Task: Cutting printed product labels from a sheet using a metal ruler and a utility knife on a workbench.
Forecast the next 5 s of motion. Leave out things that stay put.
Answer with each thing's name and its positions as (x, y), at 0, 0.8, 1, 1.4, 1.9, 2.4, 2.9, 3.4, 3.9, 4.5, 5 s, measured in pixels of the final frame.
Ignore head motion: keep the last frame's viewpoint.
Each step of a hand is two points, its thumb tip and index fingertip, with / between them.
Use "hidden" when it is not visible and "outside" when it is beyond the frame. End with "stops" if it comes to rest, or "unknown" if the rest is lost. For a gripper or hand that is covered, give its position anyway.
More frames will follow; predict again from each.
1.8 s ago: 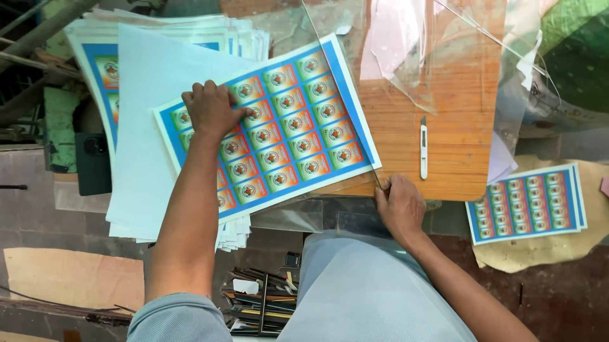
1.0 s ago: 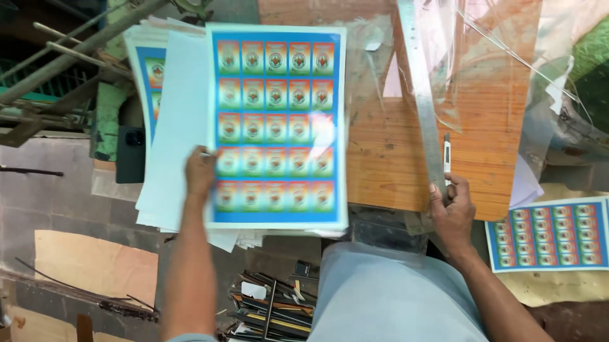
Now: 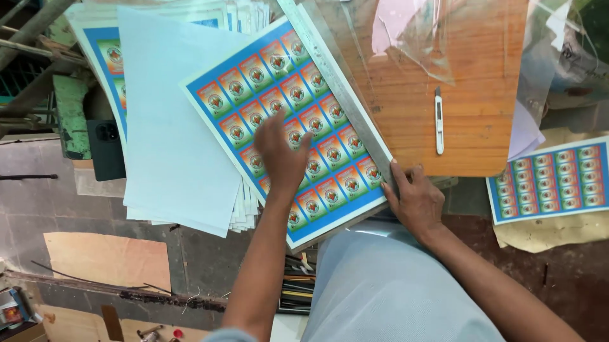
long metal ruler: (336, 85) (350, 93) (350, 93) (349, 95) (347, 95) stops
white utility knife: (439, 123) (439, 123) (439, 123) (439, 123) (439, 123) (439, 123) (439, 123) (439, 123) (433, 112) (358, 56) (306, 16)
left hand: (310, 137)/(283, 111) (354, 104)/(316, 40) (352, 102)/(314, 39) (349, 100)/(310, 37) (348, 100)/(311, 35) (348, 99)/(312, 34) (350, 97)/(314, 37) (353, 102)/(314, 40) (346, 103)/(304, 38) stops
right hand: (385, 187)/(394, 163) (407, 194)/(411, 175) (408, 193)/(412, 175) (409, 200)/(412, 181) (406, 202)/(410, 182) (406, 201)/(410, 182) (406, 199)/(410, 179) (405, 196)/(409, 176) (427, 122)/(441, 121) (358, 62)/(361, 55) (311, 26)/(307, 3)

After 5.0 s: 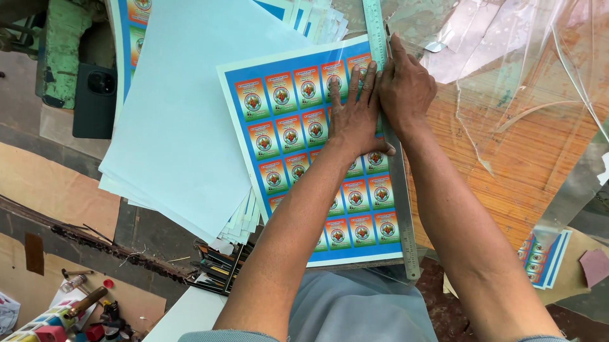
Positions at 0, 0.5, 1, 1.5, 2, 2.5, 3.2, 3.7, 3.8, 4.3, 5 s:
blue-bordered printed label sheet: (319, 160) (319, 160) (319, 160) (319, 160) (319, 160) (319, 160) (319, 160) (319, 160) (319, 160) (319, 160) (297, 156)
long metal ruler: (391, 135) (391, 135) (391, 135) (391, 135) (391, 135) (391, 135) (391, 135) (391, 135) (391, 135) (394, 139) (463, 91)
white utility knife: (390, 49) hidden hidden hidden hidden hidden hidden hidden hidden (427, 273) (538, 213)
left hand: (392, 159)/(379, 73) (389, 158)/(379, 75) (390, 160)/(380, 74) (387, 151)/(382, 72) (389, 157)/(380, 73) (390, 157)/(376, 73) (387, 155)/(376, 75) (386, 151)/(376, 75) (385, 148)/(376, 72) (328, 196)/(292, 169) (229, 197)/(224, 200)
right hand: (389, 61)/(396, 34) (384, 62)/(391, 32) (385, 79)/(394, 53) (388, 133)/(402, 97) (398, 177)/(403, 149) (403, 219)/(408, 195) (411, 260)/(415, 237) (420, 292)/(421, 269) (421, 291)/(423, 268) (411, 275)/(432, 271) (523, 212)/(538, 219)

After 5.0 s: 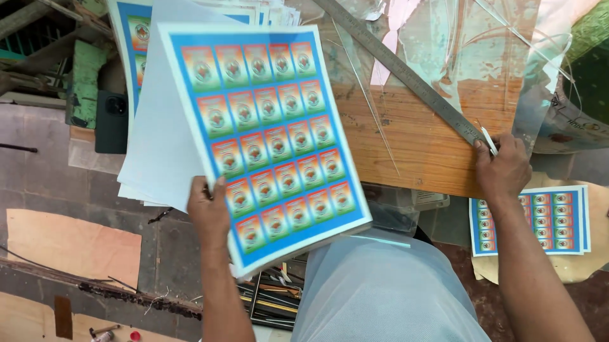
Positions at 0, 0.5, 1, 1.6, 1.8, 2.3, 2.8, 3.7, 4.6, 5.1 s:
blue-bordered printed label sheet: (276, 143) (177, 127) (260, 136) (266, 159) (269, 166) (276, 149) (265, 151) stops
long metal ruler: (400, 68) (392, 72) (389, 79) (347, 107) (341, 109) (346, 112) (348, 112) (340, 104) stops
white utility knife: (489, 143) (480, 148) (486, 161) (398, 210) (394, 213) (393, 208) (388, 194) (372, 80) (392, 73) outside
clear plastic scrap: hidden hidden hidden hidden hidden hidden hidden hidden (375, 81) (536, 4)
left hand: (222, 179)/(219, 184) (149, 197)/(144, 198) (289, 203)/(291, 203) (339, 155)/(319, 124) (339, 160)/(316, 130) (350, 124)/(325, 73) (353, 128)/(322, 73) (352, 126)/(320, 73) (351, 121)/(319, 72) (348, 124)/(318, 75)
right hand: (477, 145)/(491, 148) (468, 153)/(488, 152) (455, 169)/(453, 165) (391, 213)/(393, 184) (388, 215)/(389, 187) (392, 214)/(390, 185) (382, 202)/(388, 180) (382, 88)/(377, 76) (377, 70)/(382, 70) outside

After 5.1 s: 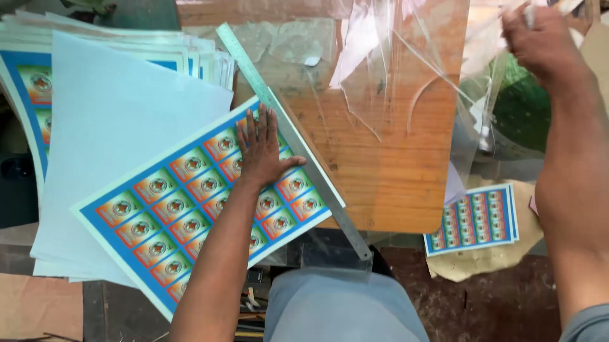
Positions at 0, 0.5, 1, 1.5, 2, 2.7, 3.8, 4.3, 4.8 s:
white utility knife: (529, 17) (530, 87) (531, 137) (352, 217) (353, 240) (355, 240) (355, 236) (354, 235) (343, 187)
right hand: (517, 10)/(512, 34) (454, 16)/(485, 35) (509, 129)/(522, 136) (334, 230)/(348, 207) (339, 236)/(344, 212) (340, 236)/(341, 214) (340, 235)/(340, 213) (340, 234)/(340, 212) (338, 192)/(334, 180)

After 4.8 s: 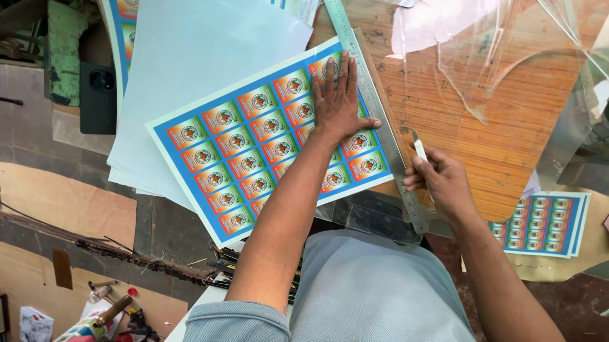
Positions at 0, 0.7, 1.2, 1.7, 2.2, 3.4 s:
white utility knife: (422, 155) (366, 47) hidden hidden hidden (419, 147)
right hand: (415, 159)/(412, 146) (364, 49)/(370, 40) (355, 48)/(357, 30) (356, 52)/(358, 31) (380, 109)/(379, 85) (408, 155)/(420, 139)

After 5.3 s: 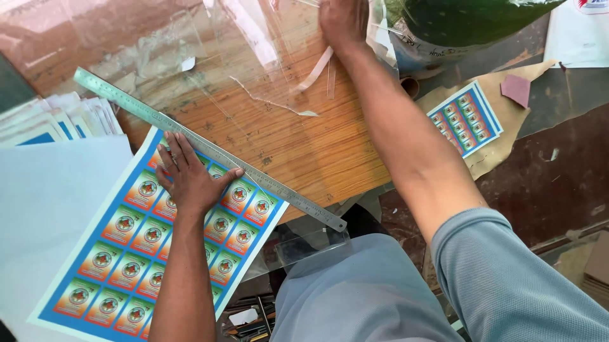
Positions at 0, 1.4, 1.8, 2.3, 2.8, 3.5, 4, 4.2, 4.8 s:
blue-bordered printed label sheet: (167, 247) (164, 199) (167, 204) (190, 195) stops
long metal ruler: (211, 150) (299, 96) (265, 128) (219, 144) (225, 142) (226, 140) (231, 142) (230, 142) (226, 144)
white utility knife: hidden (368, 193) (354, 208) (323, 207) (331, 210) (331, 214) stops
left hand: (243, 173)/(175, 134) (108, 261)/(107, 262) (136, 255)/(94, 266) (224, 153)/(164, 119) (228, 148)/(163, 112) (232, 148)/(163, 108) (233, 147)/(163, 108) (232, 147)/(162, 109) (229, 150)/(159, 108)

